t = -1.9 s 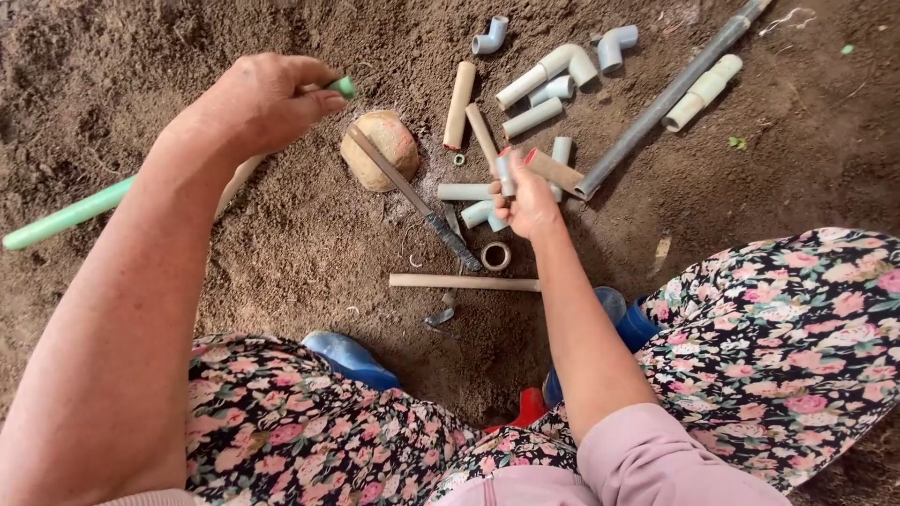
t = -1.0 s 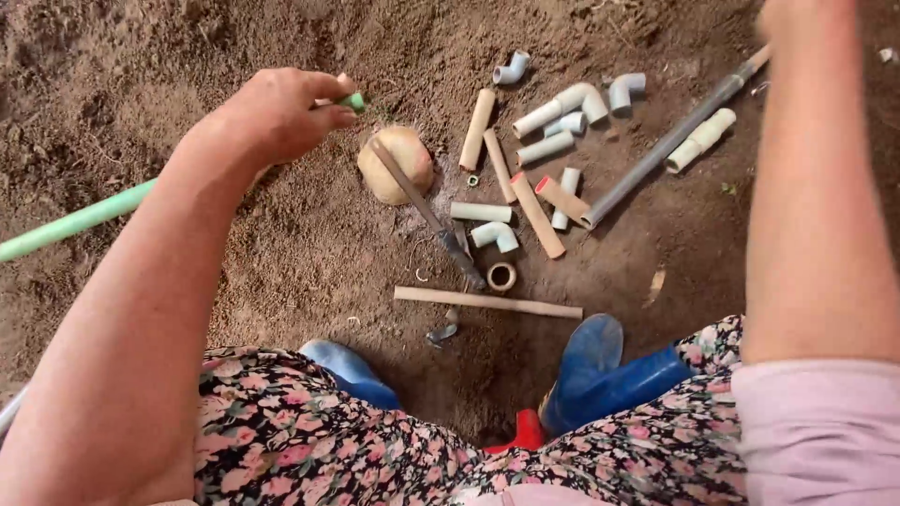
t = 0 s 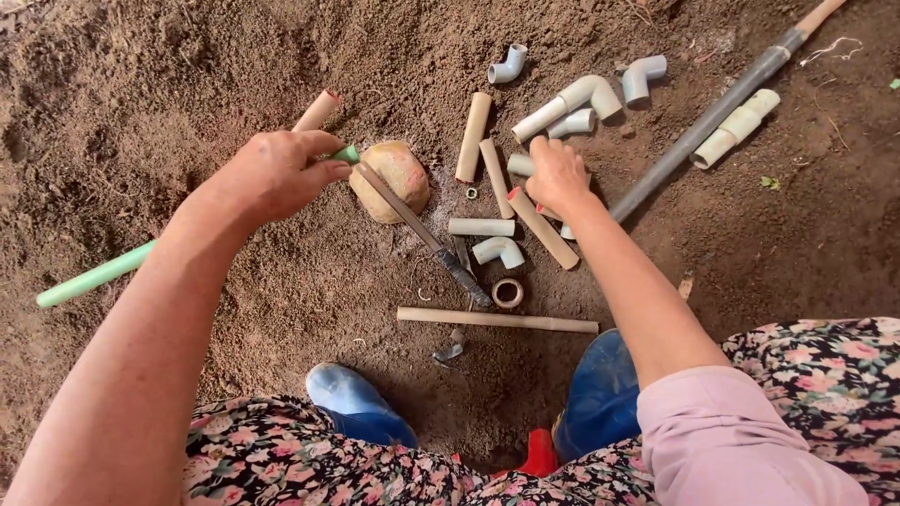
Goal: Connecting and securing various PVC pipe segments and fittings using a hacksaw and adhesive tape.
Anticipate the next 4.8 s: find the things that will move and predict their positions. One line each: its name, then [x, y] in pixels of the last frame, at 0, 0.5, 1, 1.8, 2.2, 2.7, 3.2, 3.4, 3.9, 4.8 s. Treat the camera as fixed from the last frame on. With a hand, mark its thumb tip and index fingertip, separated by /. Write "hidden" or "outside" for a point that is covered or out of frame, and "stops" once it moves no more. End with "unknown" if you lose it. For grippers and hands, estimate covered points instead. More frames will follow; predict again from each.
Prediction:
long green pipe: [197, 226] [215, 233] [219, 234] [182, 257] [186, 260] [201, 252] [179, 248] [181, 246] [214, 263] [233, 234]
short gray pipe piece: [532, 166] [538, 168] [526, 167] [508, 172] stops
pale blue elbow fitting: [501, 250] [501, 250] [501, 250] [501, 250] [501, 250] [501, 250] [485, 239] [496, 229] [500, 168] [473, 135]
pale blue pipe coupling: [572, 125] [572, 125] [572, 125] [572, 125] [561, 113] stops
cream elbow with pipe stub: [570, 100] [570, 100] [570, 100] [570, 100] [570, 79] [574, 60] stops
left hand: [338, 172]/[345, 165] [350, 180]/[347, 166] [341, 182]/[343, 176] [316, 170]/[323, 169] [324, 174]/[328, 168] [325, 178]/[328, 169] [321, 183]/[325, 178] [323, 187]/[328, 181] [348, 187]/[343, 169] [419, 177]/[413, 152]
right hand: [537, 177]/[538, 160] [536, 108]/[540, 115] [484, 184]/[487, 177] [561, 163]/[565, 169] [580, 116]/[576, 107] [559, 135]/[577, 106] [499, 238]/[495, 226] [510, 233]/[506, 220] [497, 161]/[517, 143] [450, 145]/[498, 105]

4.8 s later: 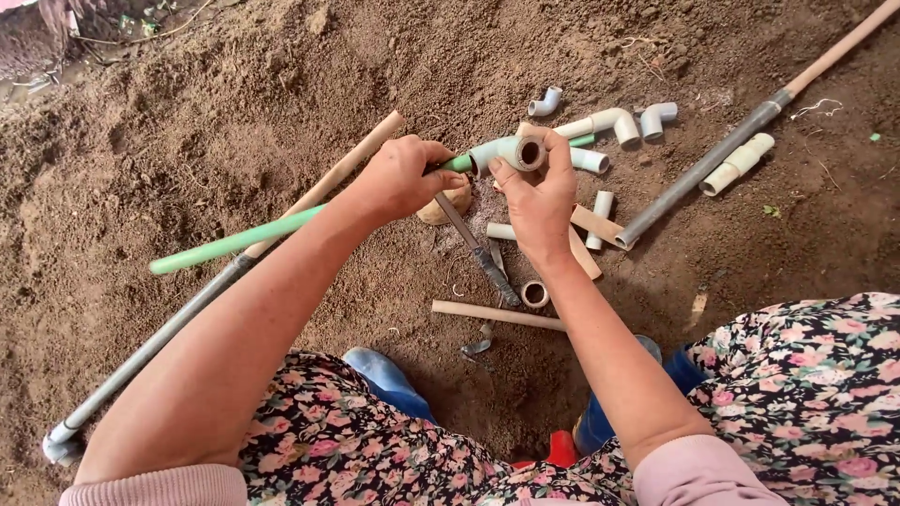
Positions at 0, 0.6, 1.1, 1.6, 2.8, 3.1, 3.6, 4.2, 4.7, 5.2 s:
long green pipe: [309, 218] [279, 209] [294, 200] [286, 202] [271, 215] [268, 216] [269, 215] [267, 218] [264, 223] [287, 205]
long dark gray pipe with tan hose: [706, 167] [706, 167] [706, 167] [696, 161] [652, 142] [647, 149] stops
pale blue elbow fitting: [506, 152] [510, 156] [557, 265] [555, 273] stops
short tan hose with red lining: [598, 225] [598, 225] [598, 225] [598, 225] [598, 225] [581, 222] [646, 201] [635, 218] [626, 237] [626, 237]
left hand: [460, 187]/[456, 170] [443, 172]/[428, 173] [430, 186]/[410, 180] [422, 186]/[401, 182] [417, 193]/[411, 180] [421, 194]/[412, 178] [421, 192]/[412, 177] [420, 192]/[414, 175] [425, 193]/[418, 177] [429, 195]/[423, 176]
right hand: [488, 160]/[526, 133] [505, 154]/[524, 128] [568, 276]/[547, 209] [627, 224]/[639, 227] [586, 185]/[589, 186] [581, 241]/[596, 217] [622, 209]/[633, 216] [607, 222]/[641, 223] [538, 226]/[538, 222] [532, 224]/[544, 220]

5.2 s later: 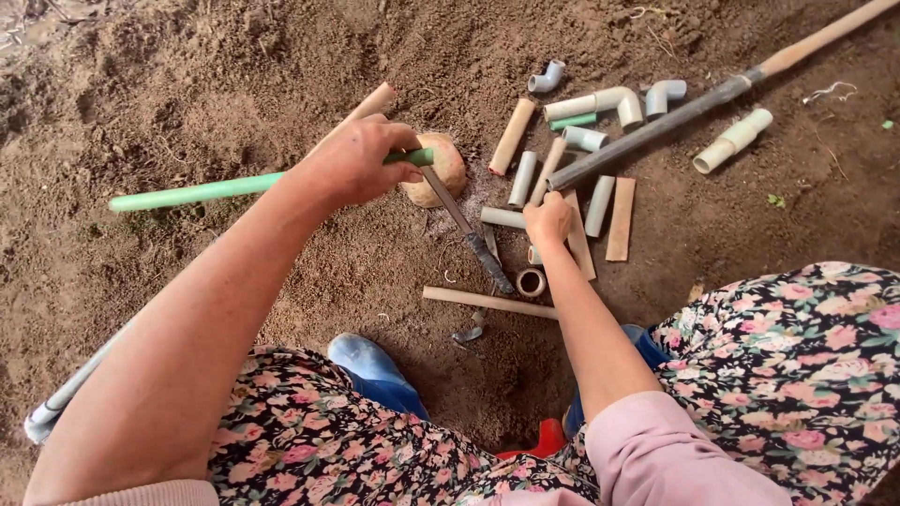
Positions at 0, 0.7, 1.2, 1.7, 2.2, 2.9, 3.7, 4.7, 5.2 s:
long green pipe: [270, 183] [260, 208] [325, 204] [311, 233] [333, 237] [345, 240] [355, 214] [244, 264] [286, 261]
long dark gray pipe with tan hose: [652, 131] [652, 131] [652, 131] [668, 132] [644, 127] [645, 129] [613, 135] [582, 169] [573, 161]
short thin tan pipe: [548, 171] [514, 165] [527, 169] [487, 177] [517, 184] [514, 185] [485, 190] [467, 222] [463, 218]
left hand: [424, 174]/[417, 153] [426, 165]/[415, 142] [433, 190]/[425, 174] [421, 199]/[412, 196] [449, 215]/[433, 209] [454, 212]/[449, 201] [464, 190]/[461, 171] [353, 229]/[349, 211] [378, 229]/[370, 212]
right hand: [530, 205]/[543, 201] [539, 155]/[549, 149] [530, 143]/[530, 142] [600, 153]/[612, 175] [552, 141]/[552, 148] [570, 133]/[565, 145] [498, 164]/[505, 166] [495, 197]/[503, 201] [464, 224]/[475, 226]

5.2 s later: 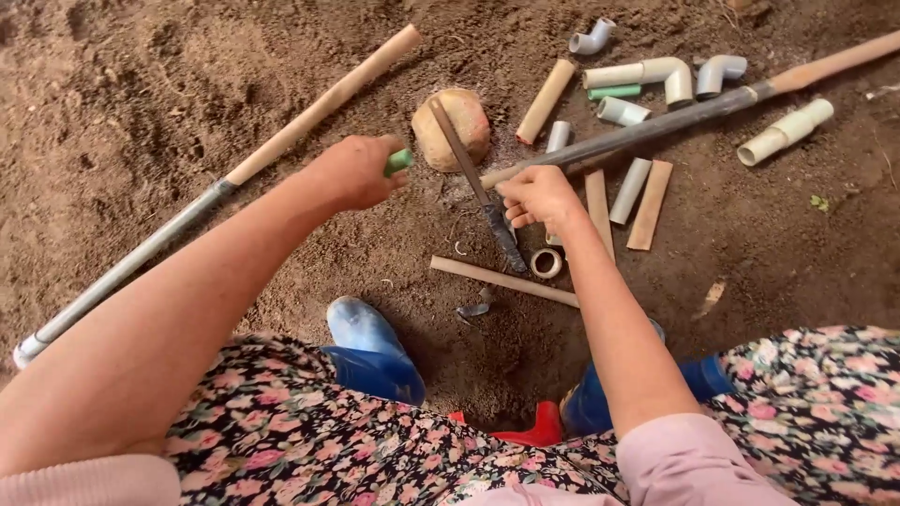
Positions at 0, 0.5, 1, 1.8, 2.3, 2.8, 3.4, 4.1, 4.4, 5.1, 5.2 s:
long green pipe: [302, 211] [421, 212] [497, 244] [528, 266] [528, 245] stops
long dark gray pipe with tan hose: [647, 131] [647, 131] [647, 131] [647, 131] [697, 175] [757, 121] [739, 116] [700, 133] [698, 129] [678, 133] [675, 135]
long tan and light gray pipe with elbow: [236, 179] [236, 179] [236, 179] [278, 196] [284, 222] [296, 223] [320, 211] [324, 206] [320, 204] [303, 181] [303, 181]
short thin tan pipe: [499, 177] [499, 177] [499, 177] [499, 177] [536, 225] [593, 181] [575, 178] [559, 186] [555, 181] [535, 184] [534, 185]
left hand: [405, 184]/[396, 162] [559, 209]/[537, 132] [392, 154]/[383, 145] [355, 143]/[347, 130] [372, 197]/[361, 210] [401, 212]/[395, 222] [421, 222]/[401, 241] [428, 227]/[413, 242] [419, 222]/[408, 232] [548, 186]/[530, 178] [551, 189]/[538, 187]
right hand: [498, 187]/[508, 189] [422, 220]/[425, 209] [536, 224]/[529, 234] [545, 259]/[549, 251] [674, 206]/[661, 168] [710, 163]/[695, 145] [691, 165]/[675, 148] [651, 178]/[636, 164] [653, 173]/[635, 161] [626, 185]/[608, 179] [618, 185]/[600, 181]

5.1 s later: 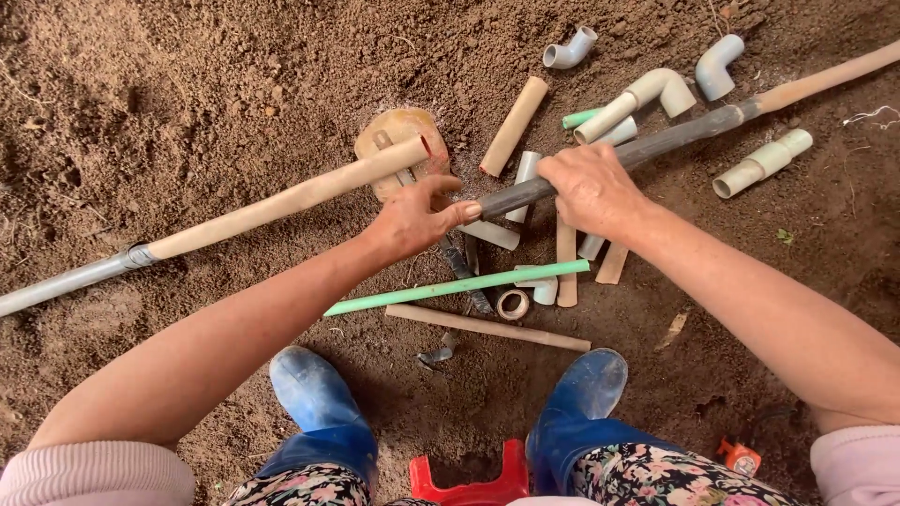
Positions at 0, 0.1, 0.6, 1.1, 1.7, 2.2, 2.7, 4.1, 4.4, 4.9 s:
long dark gray pipe with tan hose: [619, 156] [616, 161] [616, 167] [617, 164] [621, 159] [640, 146] [641, 144] [635, 145] [631, 147] [625, 153]
long tan and light gray pipe with elbow: [162, 249] [162, 249] [162, 249] [162, 249] [162, 249] [178, 247] [174, 268] [175, 265] stops
short thin tan pipe: [467, 211] [466, 215] [462, 224] [457, 221] [461, 217] [487, 193] [485, 189] [482, 199] [481, 202] [491, 199]
left hand: [482, 207]/[460, 185] [485, 211]/[469, 197] [467, 235]/[466, 210] [470, 227]/[460, 201] [468, 238]/[442, 164] [404, 185]/[398, 157] [421, 217]/[419, 174] [430, 230]/[434, 190] [432, 234]/[438, 191] [443, 230]/[451, 191]
right hand: [562, 188]/[543, 181] [553, 191]/[535, 184] [558, 202]/[536, 186] [477, 234]/[467, 199] [482, 223]/[456, 197] [511, 196]/[486, 172] [503, 196]/[482, 173] [499, 202]/[480, 184] [496, 206]/[480, 190] [499, 210]/[479, 185]

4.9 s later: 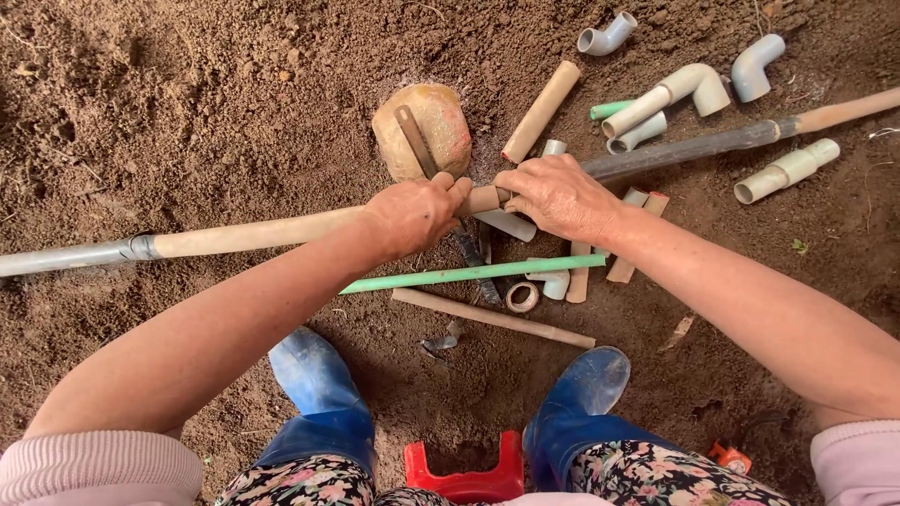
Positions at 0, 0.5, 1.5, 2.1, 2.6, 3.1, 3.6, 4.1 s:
long dark gray pipe with tan hose: [650, 157] [647, 155] [641, 144] [641, 143] [646, 139] [657, 119] [644, 133] [632, 135]
long tan and light gray pipe with elbow: [166, 245] [172, 250] [175, 239] [185, 240] [180, 225] [168, 197] [180, 203] [168, 204]
left hand: [451, 222]/[461, 182] [453, 227]/[457, 184] [449, 208]/[463, 163] [422, 220]/[429, 157] [318, 227]/[327, 182] [318, 187]/[331, 154] [313, 216]/[317, 155] [331, 199]/[335, 173]
right hand: [510, 206]/[491, 178] [528, 206]/[518, 182] [547, 182]/[532, 162] [546, 178]/[528, 155] [545, 181]/[537, 148] [561, 147]/[548, 127] [561, 177]/[555, 115] [566, 164]/[565, 139]

